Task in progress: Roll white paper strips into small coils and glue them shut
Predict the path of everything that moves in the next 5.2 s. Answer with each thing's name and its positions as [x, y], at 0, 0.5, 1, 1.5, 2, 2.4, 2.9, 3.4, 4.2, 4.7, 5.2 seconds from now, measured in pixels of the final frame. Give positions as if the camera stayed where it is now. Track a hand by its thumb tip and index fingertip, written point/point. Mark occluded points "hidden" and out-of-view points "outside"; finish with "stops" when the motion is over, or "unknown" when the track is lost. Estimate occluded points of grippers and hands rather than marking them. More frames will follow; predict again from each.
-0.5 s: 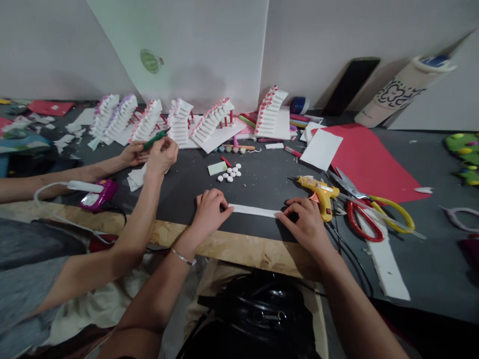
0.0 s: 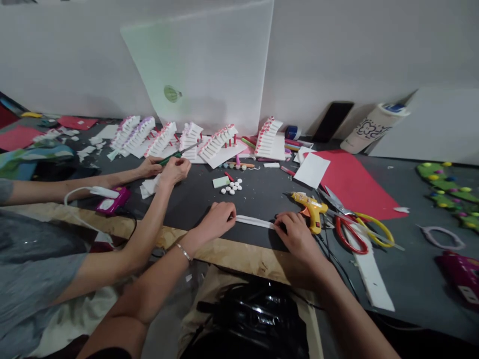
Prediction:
white paper strip: [254, 221] [272, 213] [264, 195] [276, 193] [273, 195] [261, 204] [259, 233] stops
left hand: [233, 219]/[234, 221] [269, 220]/[270, 213] [270, 199]/[265, 206] [265, 197]/[260, 204] [267, 200]/[265, 193] [249, 203]/[249, 207] [244, 234]/[243, 235] [242, 231]/[239, 234] stops
right hand: [276, 225]/[277, 228] [281, 214]/[282, 214] [263, 191]/[258, 192] [300, 184]/[291, 182] [285, 188]/[276, 186] [273, 205]/[272, 204] [276, 239]/[271, 239] [277, 233]/[278, 237] [278, 234]/[277, 238] [283, 241]/[276, 241] [277, 233]/[278, 237]

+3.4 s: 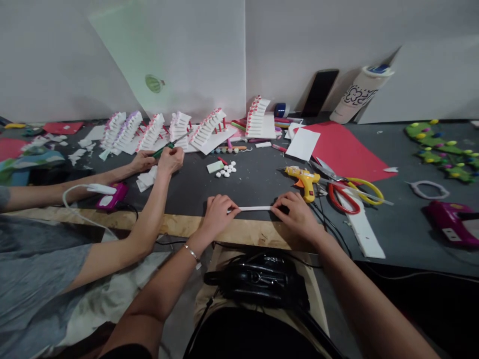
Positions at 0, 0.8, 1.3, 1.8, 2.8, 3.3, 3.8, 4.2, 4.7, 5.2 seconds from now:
white paper strip: [254, 208] [254, 209] [255, 209] [255, 209] [256, 208] [256, 208] [257, 208] [260, 199] [261, 188] [260, 176]
left hand: [239, 210]/[237, 213] [239, 210]/[235, 212] [240, 210]/[235, 214] [238, 210]/[234, 213] [249, 210]/[244, 212] [247, 206]/[243, 210] [247, 208]/[246, 210] [248, 202]/[253, 201] [262, 189]/[263, 188] [252, 176]/[254, 181]
right hand: [273, 207]/[274, 211] [273, 207]/[273, 212] [279, 213]/[272, 215] [273, 207]/[274, 211] [270, 208]/[270, 213] [269, 207]/[271, 210] [268, 204]/[269, 206] [273, 199]/[272, 203] [274, 187]/[271, 192] [267, 182]/[267, 176]

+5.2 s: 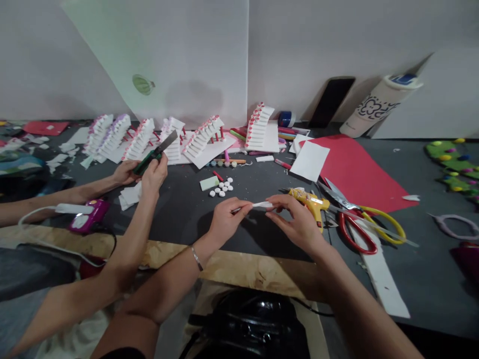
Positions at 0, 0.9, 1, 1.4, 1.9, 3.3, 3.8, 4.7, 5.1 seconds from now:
white paper strip: [260, 204] [267, 211] [268, 211] [267, 213] [268, 209] [273, 204] [273, 204] [273, 204] [277, 202]
left hand: [251, 205]/[253, 208] [260, 215]/[262, 216] [260, 214]/[263, 215] [263, 215]/[264, 213] [260, 211]/[260, 213] [254, 212]/[254, 212] [253, 215]/[253, 213] [250, 206]/[251, 204] [249, 207]/[250, 206]
right hand: [269, 213]/[270, 204] [275, 207]/[286, 207] [275, 207]/[290, 206] [272, 209]/[291, 208] [265, 215]/[261, 206] [288, 202]/[281, 203] [295, 201]/[288, 203] [293, 202]/[288, 203] [296, 198]/[291, 199]

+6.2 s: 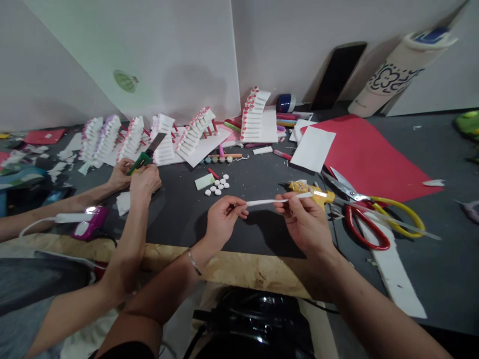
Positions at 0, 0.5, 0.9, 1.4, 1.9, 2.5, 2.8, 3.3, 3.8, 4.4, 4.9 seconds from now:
white paper strip: [274, 201] [273, 203] [277, 201] [276, 211] [251, 212] [249, 226] [249, 226] [250, 227] [254, 224] [253, 224] [258, 218]
left hand: [246, 205]/[244, 206] [247, 204]/[248, 201] [252, 213]/[254, 215] [262, 239]/[257, 237] [241, 208]/[234, 211] [242, 202]/[235, 200] [242, 201]/[238, 201] [243, 205]/[242, 203] [246, 203]/[245, 202] [243, 202]/[241, 201] [247, 204]/[249, 202]
right hand: [291, 197]/[286, 199] [289, 199]/[283, 201] [294, 196]/[288, 199] [285, 194]/[279, 196] [258, 216]/[256, 216] [248, 230]/[238, 213] [247, 232]/[238, 211] [250, 235]/[241, 209] [253, 230]/[242, 207] [252, 231]/[241, 207] [256, 223]/[245, 202]

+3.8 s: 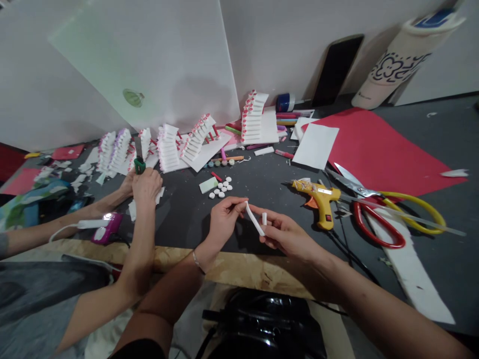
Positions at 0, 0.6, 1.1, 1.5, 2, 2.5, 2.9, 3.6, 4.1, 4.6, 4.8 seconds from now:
right hand: [256, 230]/[245, 208] [255, 231]/[244, 208] [258, 224]/[248, 203] [258, 232]/[246, 208] [259, 231]/[246, 210] [256, 223]/[247, 203] [257, 224]/[247, 205] [266, 223]/[249, 210] stops

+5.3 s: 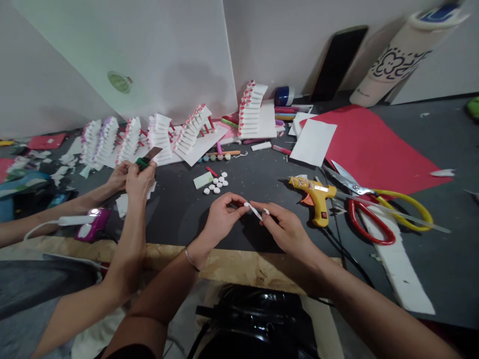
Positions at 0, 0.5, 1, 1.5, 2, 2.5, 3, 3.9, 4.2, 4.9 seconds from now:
left hand: [249, 207]/[245, 205] [247, 205]/[244, 204] [248, 205]/[247, 204] [247, 203]/[249, 196] [249, 203]/[248, 203] [255, 208]/[245, 207] [255, 208]/[249, 205] [250, 206]/[250, 202] [250, 203]/[251, 201] [253, 206]/[255, 197]

